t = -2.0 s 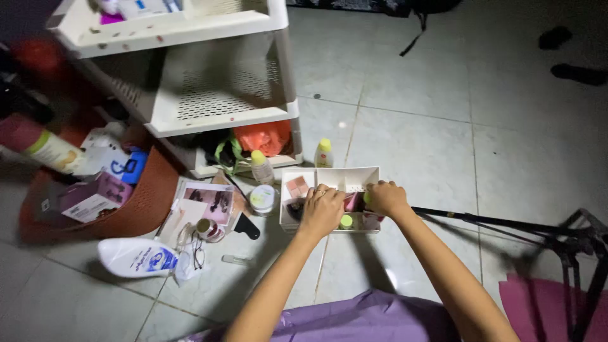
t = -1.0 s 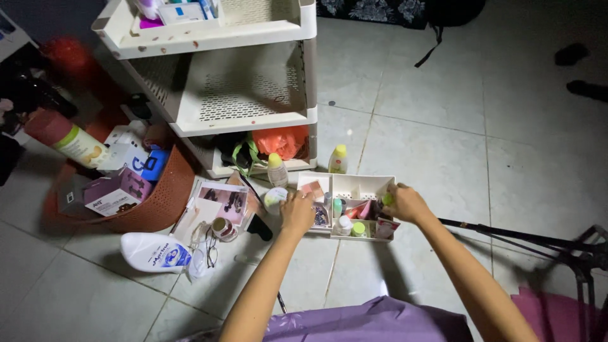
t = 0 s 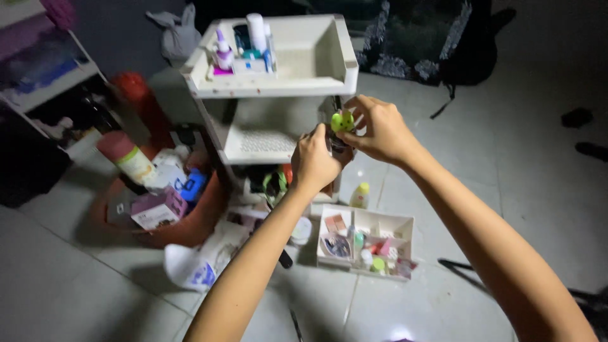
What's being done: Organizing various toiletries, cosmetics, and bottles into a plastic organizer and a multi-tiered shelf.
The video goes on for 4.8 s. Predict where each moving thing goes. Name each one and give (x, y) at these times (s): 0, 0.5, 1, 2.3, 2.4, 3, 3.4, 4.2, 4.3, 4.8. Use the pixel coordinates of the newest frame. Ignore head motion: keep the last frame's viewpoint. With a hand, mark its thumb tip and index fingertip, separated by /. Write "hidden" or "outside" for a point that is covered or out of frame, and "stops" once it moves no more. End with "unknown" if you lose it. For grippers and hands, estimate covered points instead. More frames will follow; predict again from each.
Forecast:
dark bottle with green cartoon cap: (340, 130) (285, 47) (278, 44) (286, 68) stops
red and clear sachet: (405, 267) (405, 267) (405, 267) (405, 267) (405, 267) (401, 250) (398, 245) (394, 249) (393, 248) (389, 252)
left hand: (352, 147)/(332, 134) (296, 63)/(279, 54) (282, 54)/(270, 44) (331, 196)/(332, 186) (336, 214)/(337, 203) (337, 252)/(336, 231) (323, 254)/(323, 237) (318, 269)/(312, 249) (317, 270)/(311, 248) (269, 271)/(270, 259)
right hand: (340, 136)/(347, 112) (284, 55)/(296, 35) (275, 49)/(286, 38) (398, 169)/(402, 147) (398, 190)/(403, 169) (397, 253)/(401, 242) (406, 237)/(404, 236) (402, 245)/(398, 232) (401, 242)/(398, 233) (391, 248)/(397, 231)

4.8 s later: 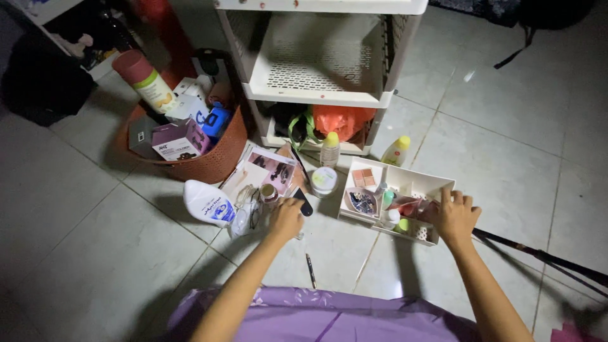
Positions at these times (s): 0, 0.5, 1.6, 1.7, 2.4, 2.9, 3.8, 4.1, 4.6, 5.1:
small clear vial: (298, 235) hidden (360, 189) (394, 175) (438, 164) (471, 177) (470, 186) (464, 192) hidden hidden
left hand: (299, 215)/(300, 203) (279, 226)/(280, 225) (357, 194)/(355, 182) (383, 190)/(381, 171) (413, 173)/(406, 168) (445, 189)/(437, 180) (444, 195)/(439, 187) (436, 198)/(436, 193) (427, 188)/(435, 181) (334, 226)/(335, 223)
right hand: (434, 207)/(444, 190) (315, 220)/(314, 213) (414, 161)/(421, 149) (422, 174)/(428, 164) (447, 183)/(452, 173) (448, 200)/(451, 189) (455, 206)/(461, 198) (457, 209)/(460, 203) (458, 206)/(468, 197) (371, 217)/(375, 205)

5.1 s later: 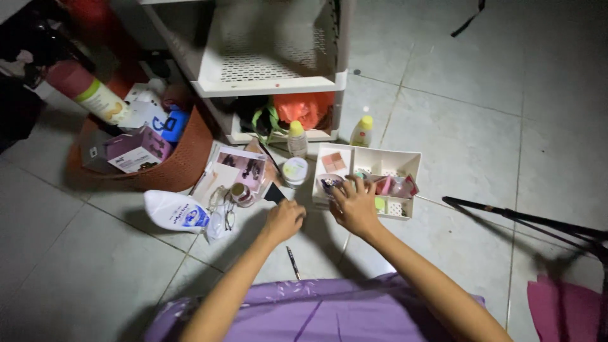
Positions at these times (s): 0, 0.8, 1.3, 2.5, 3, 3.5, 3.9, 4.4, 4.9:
black cosmetic pencil: (294, 262) (286, 217) (297, 201) (380, 165) (362, 171) (350, 172) (351, 176) (339, 190) (313, 213)
small white organizer drawer: hidden hidden hidden (316, 208) (316, 208) (314, 214) (313, 209) (313, 216) (310, 223)
left hand: (302, 217)/(303, 214) (280, 222)/(277, 220) (285, 210)/(284, 204) (309, 202)/(308, 201) (292, 214)/(289, 212) (308, 222)/(310, 218) (312, 214)/(314, 210) (309, 227)/(312, 224) (304, 244)/(307, 243)
right hand: (333, 204)/(335, 191) (314, 210)/(315, 194) (307, 201)/(309, 196) (383, 165)/(386, 163) (365, 169)/(368, 163) (354, 172)/(357, 166) (356, 174)/(358, 170) (344, 194)/(346, 181) (314, 220)/(314, 209)

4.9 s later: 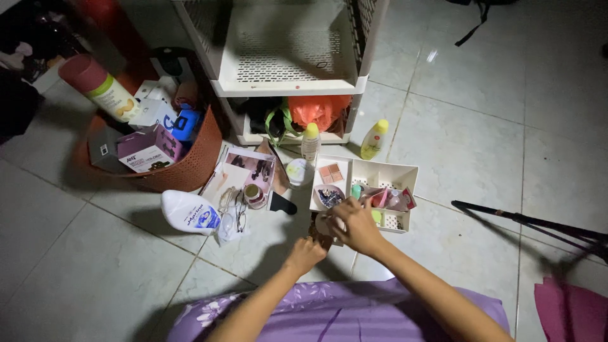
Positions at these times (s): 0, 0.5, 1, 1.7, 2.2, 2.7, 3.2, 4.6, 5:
small white organizer drawer: (324, 229) (321, 231) (321, 230) (321, 229) (324, 223) (325, 214) stops
black plastic scraper: (282, 204) (282, 204) (282, 204) (282, 204) (282, 204) (282, 204) (282, 204) (279, 208) (277, 217)
left hand: (315, 250)/(319, 248) (311, 250)/(314, 250) (311, 248)/(313, 247) (313, 249)/(314, 249) (318, 228)/(315, 229) (316, 215)/(314, 214) (261, 216)/(259, 191) (254, 208)/(243, 196) (254, 208)/(243, 201)
right hand: (332, 226)/(332, 215) (314, 234)/(313, 224) (318, 236)/(313, 232) (312, 234)/(313, 228) (348, 199)/(348, 191) (360, 201)/(359, 193) (328, 206)/(323, 188) (278, 222)/(278, 213) (283, 224)/(282, 217)

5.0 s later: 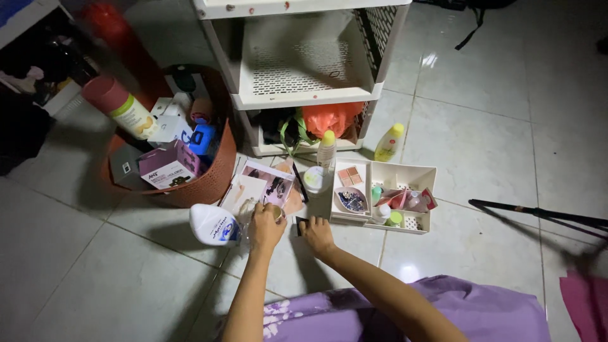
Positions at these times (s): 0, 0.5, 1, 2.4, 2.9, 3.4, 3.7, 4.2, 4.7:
black plastic scraper: (302, 225) (305, 230) (305, 230) (413, 188) (404, 178) (405, 179) (404, 181) (402, 183) (387, 193)
left hand: (283, 217)/(272, 210) (283, 218)/(270, 213) (285, 219)/(274, 210) (348, 221)/(347, 214) (349, 224)/(350, 215) (351, 219)/(351, 219) (352, 217)/(352, 217) (352, 212)/(352, 213) (347, 226)/(349, 221)
right hand: (308, 232)/(307, 226) (311, 233)/(311, 224) (313, 231)/(310, 217) (419, 197)/(423, 184) (419, 186)/(417, 177) (414, 180)/(415, 168) (414, 183)/(415, 171) (408, 186)/(410, 174) (394, 196)/(394, 184)

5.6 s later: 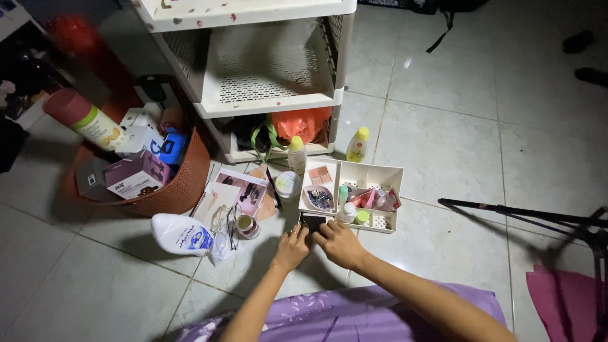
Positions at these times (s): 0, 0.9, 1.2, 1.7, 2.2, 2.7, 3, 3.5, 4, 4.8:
black plastic scraper: (313, 222) (366, 178) (363, 175) (357, 179) (354, 191) (351, 194) stops
small jar with gold lid: (247, 226) (247, 226) (247, 226) (247, 226) (247, 226) (247, 226) (247, 226) (260, 226) (271, 227) (275, 214)
left hand: (306, 242)/(303, 239) (305, 217)/(306, 215) (302, 218)/(303, 212) (275, 223)/(272, 219) (256, 219)/(252, 216) (222, 220)/(219, 213) (233, 227)/(228, 217) (259, 237)/(250, 221) (271, 239)/(267, 217) (279, 233)/(269, 213)
right hand: (324, 244)/(318, 237) (372, 178)/(370, 171) (366, 176)/(362, 168) (360, 177)/(357, 173) (362, 191)/(358, 186) (349, 179)/(353, 175) (274, 214)/(278, 198) (258, 238)/(255, 217) (269, 241)/(267, 215) (271, 226)/(278, 199)

